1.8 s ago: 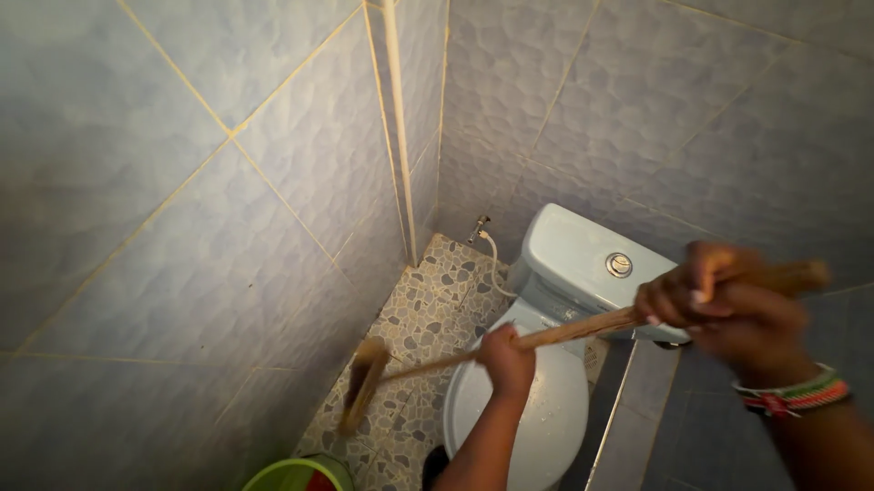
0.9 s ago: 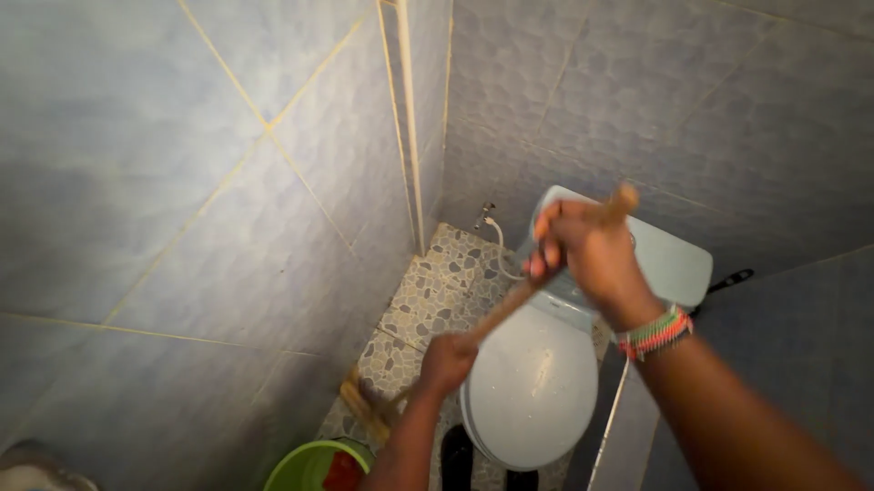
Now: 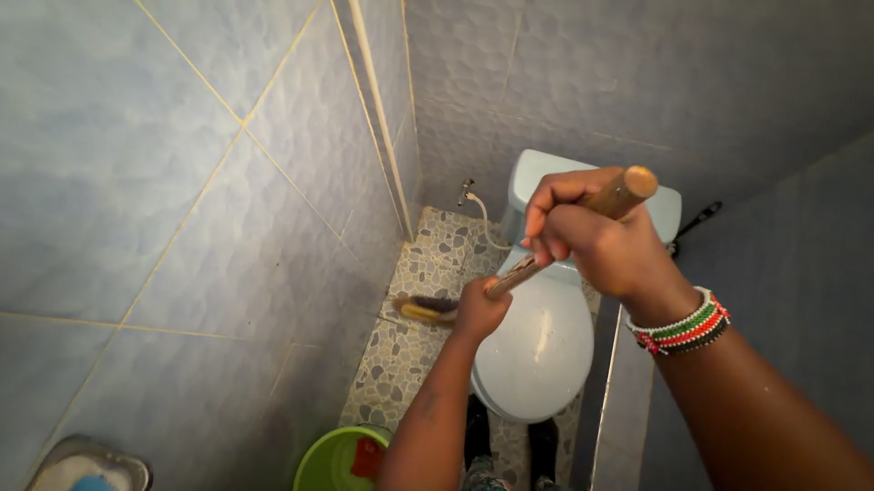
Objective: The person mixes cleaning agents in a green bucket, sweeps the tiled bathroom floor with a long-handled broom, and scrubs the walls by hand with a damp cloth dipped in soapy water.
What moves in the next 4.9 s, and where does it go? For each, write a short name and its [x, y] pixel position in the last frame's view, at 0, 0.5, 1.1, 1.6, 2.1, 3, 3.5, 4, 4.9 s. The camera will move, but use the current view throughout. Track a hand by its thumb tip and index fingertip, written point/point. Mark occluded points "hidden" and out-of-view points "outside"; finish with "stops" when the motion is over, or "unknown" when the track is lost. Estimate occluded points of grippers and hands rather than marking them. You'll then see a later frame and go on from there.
wooden long-handled broom: [508, 281] [497, 348] [606, 482] outside outside outside outside outside outside
left hand: [507, 294]/[503, 295] [517, 402]/[515, 402] outside outside outside outside outside outside outside
right hand: [553, 229]/[532, 244] outside outside unknown

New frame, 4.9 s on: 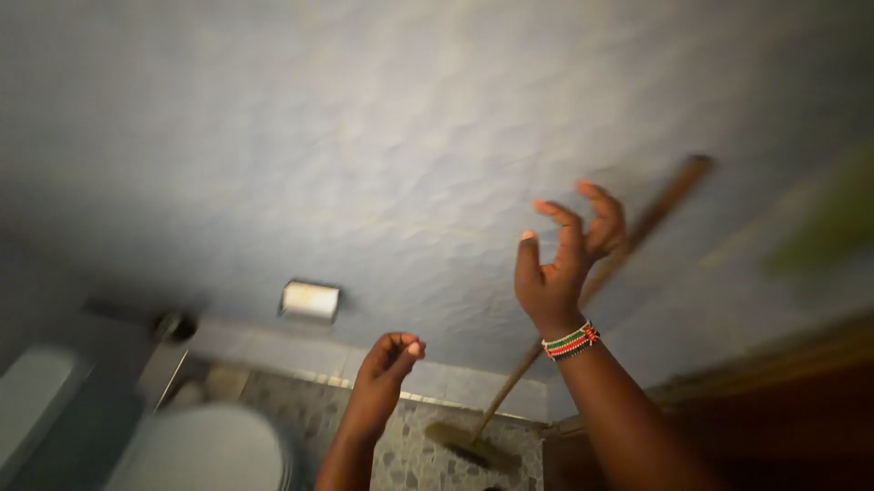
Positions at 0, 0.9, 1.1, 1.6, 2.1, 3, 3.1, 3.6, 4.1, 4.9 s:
left hand: [414, 348]/[418, 347] outside outside outside outside outside outside outside outside outside
right hand: [530, 233]/[540, 205] outside outside outside outside outside outside outside outside outside

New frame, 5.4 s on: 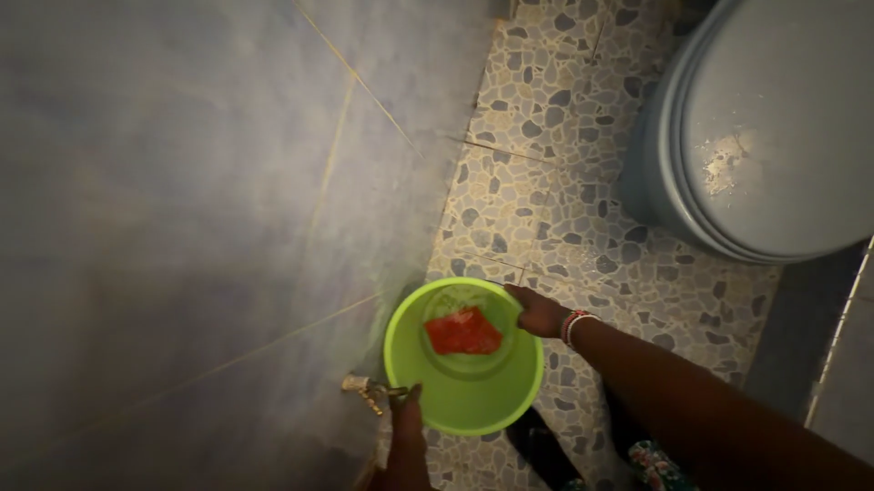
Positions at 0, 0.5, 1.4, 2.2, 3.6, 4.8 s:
green plastic bucket: [463, 356] [520, 366] outside outside outside hidden
left hand: [420, 382]/[408, 381] [447, 389]/[438, 383] outside outside outside unknown
right hand: [510, 322]/[500, 289] [595, 334]/[578, 306] outside outside outside unknown

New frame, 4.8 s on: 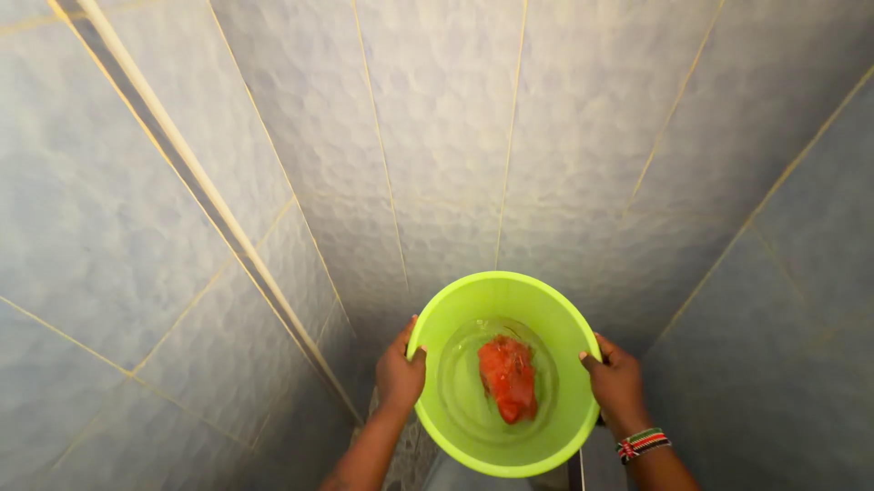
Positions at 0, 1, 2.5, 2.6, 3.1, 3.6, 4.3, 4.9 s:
green plastic bucket: [504, 374] [501, 328] [474, 252] [474, 252] [474, 252] [474, 252] [507, 279] [503, 232]
red-orange cloth: [508, 378] [508, 378] [468, 177] [493, 36] outside [476, 176] [488, 289] [491, 333]
left hand: [422, 346]/[413, 315] [432, 325]/[431, 290] [459, 278]/[465, 244] [463, 239]/[468, 202] [439, 157]/[421, 110] [442, 189]/[425, 161] [469, 289]/[459, 244] [461, 264]/[461, 217]
right hand: [582, 351]/[582, 334] [561, 320]/[565, 303] [531, 201]/[519, 199] [561, 34]/[550, 34] [453, 20]/outside [507, 202]/[479, 203] [499, 310]/[497, 296] [506, 349]/[506, 349]

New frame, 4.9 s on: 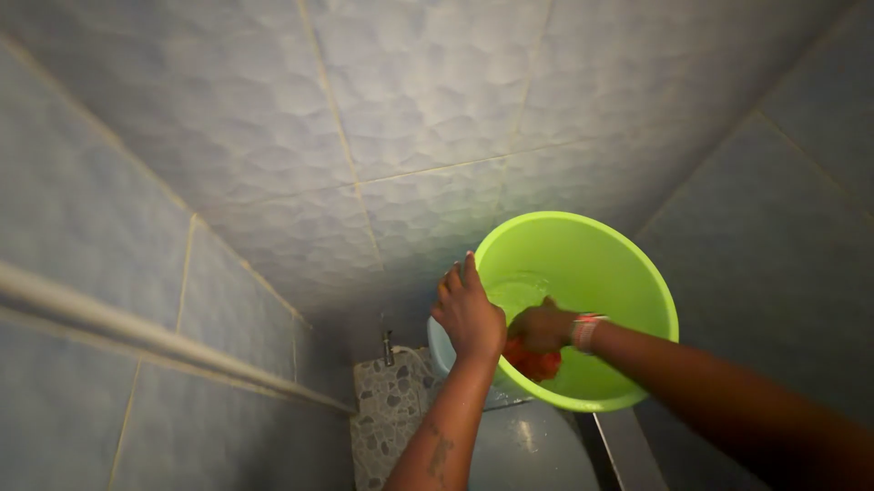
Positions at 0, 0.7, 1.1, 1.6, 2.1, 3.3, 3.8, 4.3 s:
green plastic bucket: [574, 311] [571, 303] [587, 297] [567, 296] [554, 296] [547, 296] [495, 339] [495, 339]
red-orange cloth: [533, 359] [587, 338] [601, 336] [588, 332] [568, 343] [507, 317] [522, 388] [577, 226]
left hand: [483, 304]/[468, 257] [479, 289]/[472, 248] [484, 283]/[482, 239] [486, 299]/[491, 252] [472, 269]/[489, 227] [464, 282]/[477, 240] [482, 341]/[479, 301] [476, 309]/[485, 277]
right hand: [526, 348]/[520, 345] [617, 336]/[603, 318] [623, 326]/[611, 309] [613, 336]/[604, 319] [591, 338]/[586, 318] [521, 292]/[520, 280] [512, 388]/[500, 378] [587, 216]/[555, 216]

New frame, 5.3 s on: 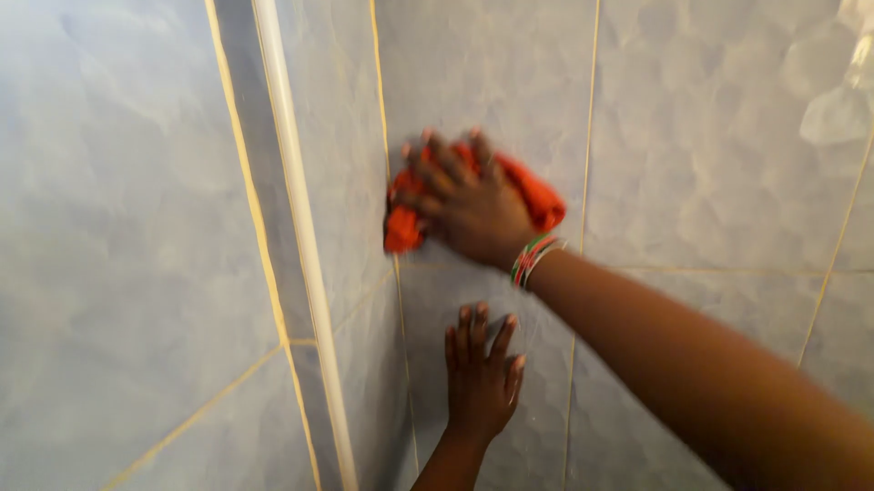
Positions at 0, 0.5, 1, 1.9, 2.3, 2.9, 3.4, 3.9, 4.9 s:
red-orange cloth: [471, 188] [510, 339] [486, 148] [615, 459] outside [610, 455] outside [441, 137] [550, 92]
left hand: [521, 361]/[509, 319] [457, 404]/[459, 382] [431, 320]/[436, 299] [518, 418]/[532, 411] [512, 448]/[521, 441] [496, 424]/[504, 416] [451, 314]/[446, 303] [437, 263]/[448, 265] [527, 249]/[516, 219]
right hand: [423, 226]/[397, 190] [490, 362]/[449, 361] [459, 174]/[445, 140] [601, 439]/[595, 434] outside [621, 454]/[617, 462] [486, 3]/outside [415, 181]/[391, 137] [538, 150]/[519, 98]

